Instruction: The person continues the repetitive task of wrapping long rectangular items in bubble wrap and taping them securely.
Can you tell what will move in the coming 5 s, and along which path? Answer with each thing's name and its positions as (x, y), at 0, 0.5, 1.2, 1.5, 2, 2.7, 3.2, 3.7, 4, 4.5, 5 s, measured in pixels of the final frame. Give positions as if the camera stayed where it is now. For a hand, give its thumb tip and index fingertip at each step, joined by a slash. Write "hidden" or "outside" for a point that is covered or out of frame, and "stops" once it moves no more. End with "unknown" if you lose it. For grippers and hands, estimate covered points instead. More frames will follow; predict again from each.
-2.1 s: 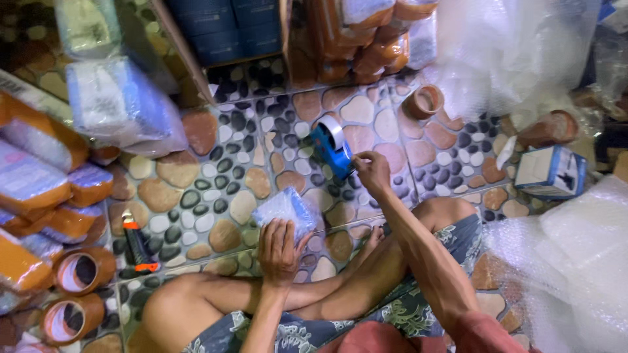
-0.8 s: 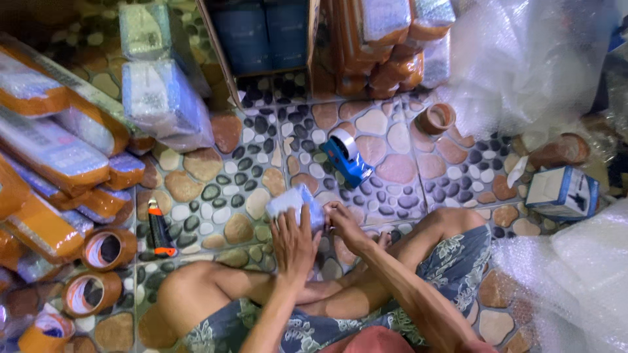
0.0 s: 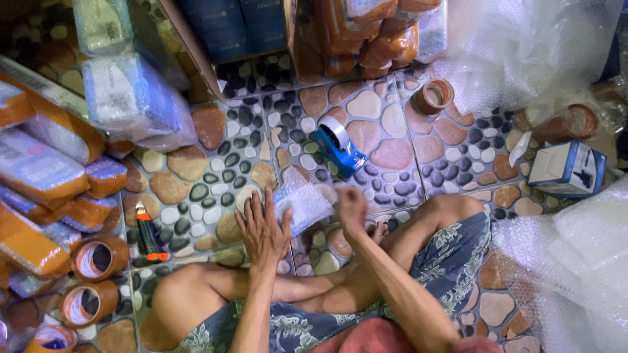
bubble-wrapped blue and white box: (297, 208) (294, 199) (273, 204) (268, 204) (274, 207) (279, 204) (274, 200) (281, 201) (281, 208) (72, 48) hidden
left hand: (290, 216)/(268, 197) (286, 202)/(273, 204) (293, 241)/(281, 219) (298, 234)/(283, 215) (301, 230)/(287, 222) (295, 221)/(290, 215) (297, 222)/(292, 222) (293, 223)/(285, 197) (300, 237)/(287, 185) (95, 82)/outside unknown
right hand: (333, 198)/(333, 202) (299, 213)/(294, 210) (297, 244)/(284, 215) (292, 200)/(287, 169) (306, 209)/(305, 210) (367, 174)/(374, 181) (288, 207)/(304, 213) (285, 207)/(305, 193) (301, 205)/(306, 193) (323, 214)/(323, 208) (327, 199)/(328, 188)

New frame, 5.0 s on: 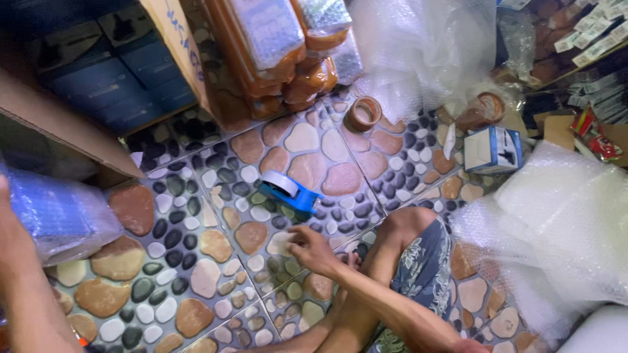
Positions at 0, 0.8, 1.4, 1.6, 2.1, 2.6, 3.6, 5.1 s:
small blue and white product box: (493, 150) (493, 150) (493, 150) (493, 150) (493, 150) (493, 150) (493, 150) (432, 161)
clear bubble wrap sheet: (559, 221) (559, 221) (593, 224) (592, 222) (589, 230) outside (249, 244) (254, 234)
right hand: (290, 249)/(288, 235) (508, 188)/(564, 181) (544, 235)/(563, 212) (536, 236)/(562, 213) (523, 203)/(541, 191) outside (344, 316)/(301, 287) (444, 196)/(455, 148)

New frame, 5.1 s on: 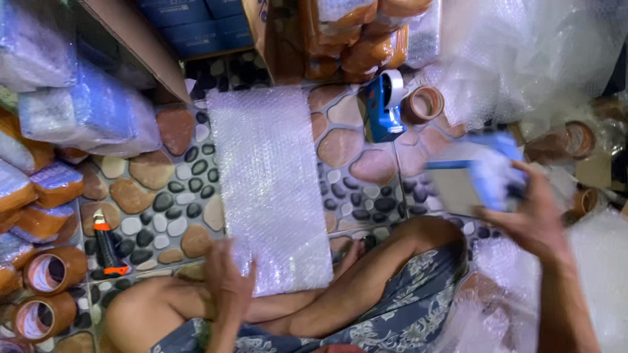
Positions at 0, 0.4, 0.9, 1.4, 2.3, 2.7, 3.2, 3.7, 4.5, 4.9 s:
small blue and white product box: (476, 176) (260, 180) (260, 181) (262, 180) (257, 182) (253, 185) (262, 180) stops
clear bubble wrap sheet: (270, 191) (270, 211) (266, 216) (258, 212) (264, 207) (261, 209) (263, 203) (262, 191) (259, 182) (263, 192)
left hand: (257, 264)/(235, 244) (280, 305)/(278, 270) (271, 286)/(273, 273) (270, 273)/(267, 269) (267, 279)/(268, 272) (267, 279)/(267, 271) (247, 188)/(245, 189) (286, 212)/(272, 175) (280, 208)/(276, 174) (273, 210)/(269, 180)
right hand: (473, 217)/(507, 169) (273, 214)/(250, 175) (274, 214)/(249, 176) (285, 270)/(290, 268) (276, 211)/(245, 162) (258, 223)/(244, 167) (289, 182)/(289, 169) (290, 149)/(288, 138) (271, 149)/(275, 151) (274, 201)/(270, 174)

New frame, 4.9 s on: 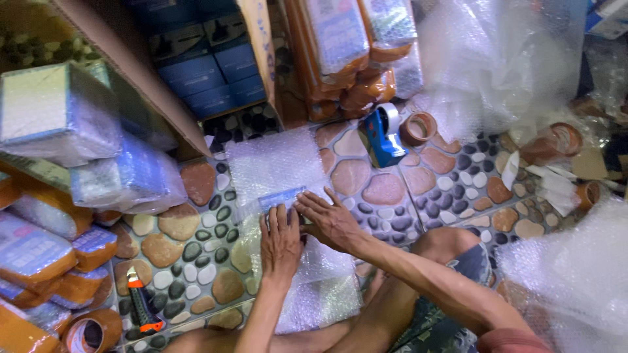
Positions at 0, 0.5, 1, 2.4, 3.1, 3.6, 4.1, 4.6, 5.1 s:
small blue and white product box: (286, 211) (290, 211) (287, 234) (271, 238) (276, 237) (274, 256) (277, 259) stops
blue tape dispenser: (382, 135) (384, 134) (354, 166) (342, 184) stops
clear bubble wrap sheet: (289, 226) (295, 226) (290, 229) (273, 221) stops
left hand: (299, 242)/(294, 214) (298, 244)/(289, 210) (302, 261)/(279, 236) (287, 254)/(280, 247) (278, 256)/(250, 256) (277, 281)/(267, 267) (300, 283)/(286, 267) (299, 283)/(285, 267) (304, 280)/(286, 267)
right hand: (301, 233)/(295, 208) (380, 156)/(391, 147) (358, 193)/(374, 186) (291, 245)/(307, 238) (293, 248)/(293, 241) (295, 290)/(279, 268) (281, 238)/(272, 208) (319, 240)/(317, 240) (372, 202)/(375, 206)

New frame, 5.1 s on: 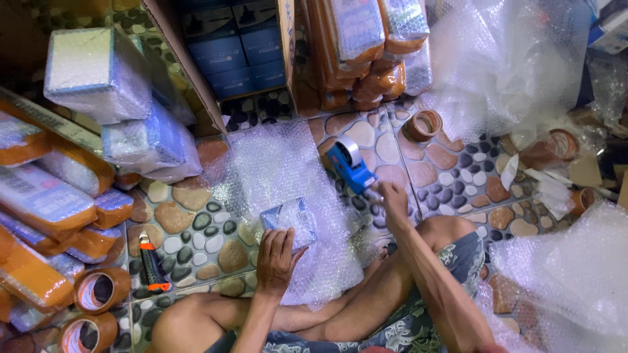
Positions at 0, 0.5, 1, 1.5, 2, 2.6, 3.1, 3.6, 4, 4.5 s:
small blue and white product box: (289, 225) (284, 221) (285, 219) (283, 237) (280, 241) (289, 221) (290, 221) (288, 224) (298, 222) (294, 219)
left hand: (308, 248)/(293, 233) (290, 249)/(287, 246) (308, 252)/(300, 214) (271, 236)/(242, 239) (277, 240)/(262, 222) (285, 221)/(270, 225) (291, 243)/(278, 230) (292, 240)/(279, 232) (300, 238)/(295, 237) (297, 236)/(297, 237)
right hand: (377, 186)/(379, 190) (292, 229)/(301, 233) (320, 228)/(328, 225) (330, 255)/(340, 218) (308, 232)/(313, 234) (303, 226)/(307, 233) (300, 260)/(290, 229) (314, 207)/(302, 197) (370, 181)/(372, 175) (390, 202)/(394, 197)

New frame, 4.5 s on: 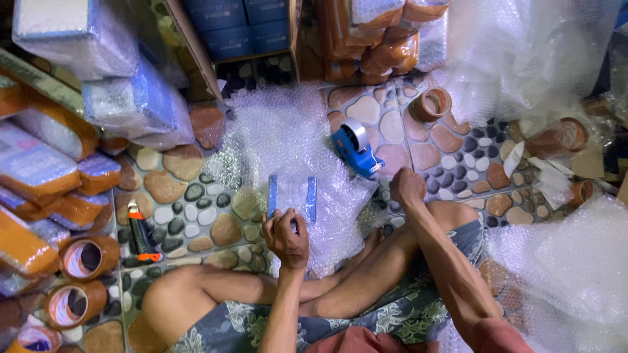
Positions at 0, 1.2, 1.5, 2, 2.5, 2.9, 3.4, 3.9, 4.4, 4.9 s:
small blue and white product box: (291, 199) (285, 201) (291, 197) (289, 198) (288, 198) (287, 194) (287, 200) (143, 190) (134, 176) (134, 176)
clear bubble wrap sheet: (289, 167) (289, 167) (289, 167) (289, 167) (289, 167) (289, 167) (289, 167) (296, 184) (287, 180) (281, 176)
left hand: (293, 217)/(293, 218) (308, 231)/(285, 211) (314, 227)/(292, 203) (312, 222)/(288, 208) (312, 221)/(289, 209) (314, 226)/(291, 200) (306, 231)/(299, 178) (179, 207)/(137, 218) (276, 223)/(256, 215) (279, 209)/(261, 193)
right hand: (389, 186)/(394, 180) (289, 213)/(285, 198) (333, 199)/(331, 187) (381, 172)/(381, 174) (320, 187)/(322, 190) (296, 193)/(317, 185) (320, 225)/(323, 203) (313, 227)/(316, 209) (321, 239)/(322, 218) (324, 269)/(311, 261)

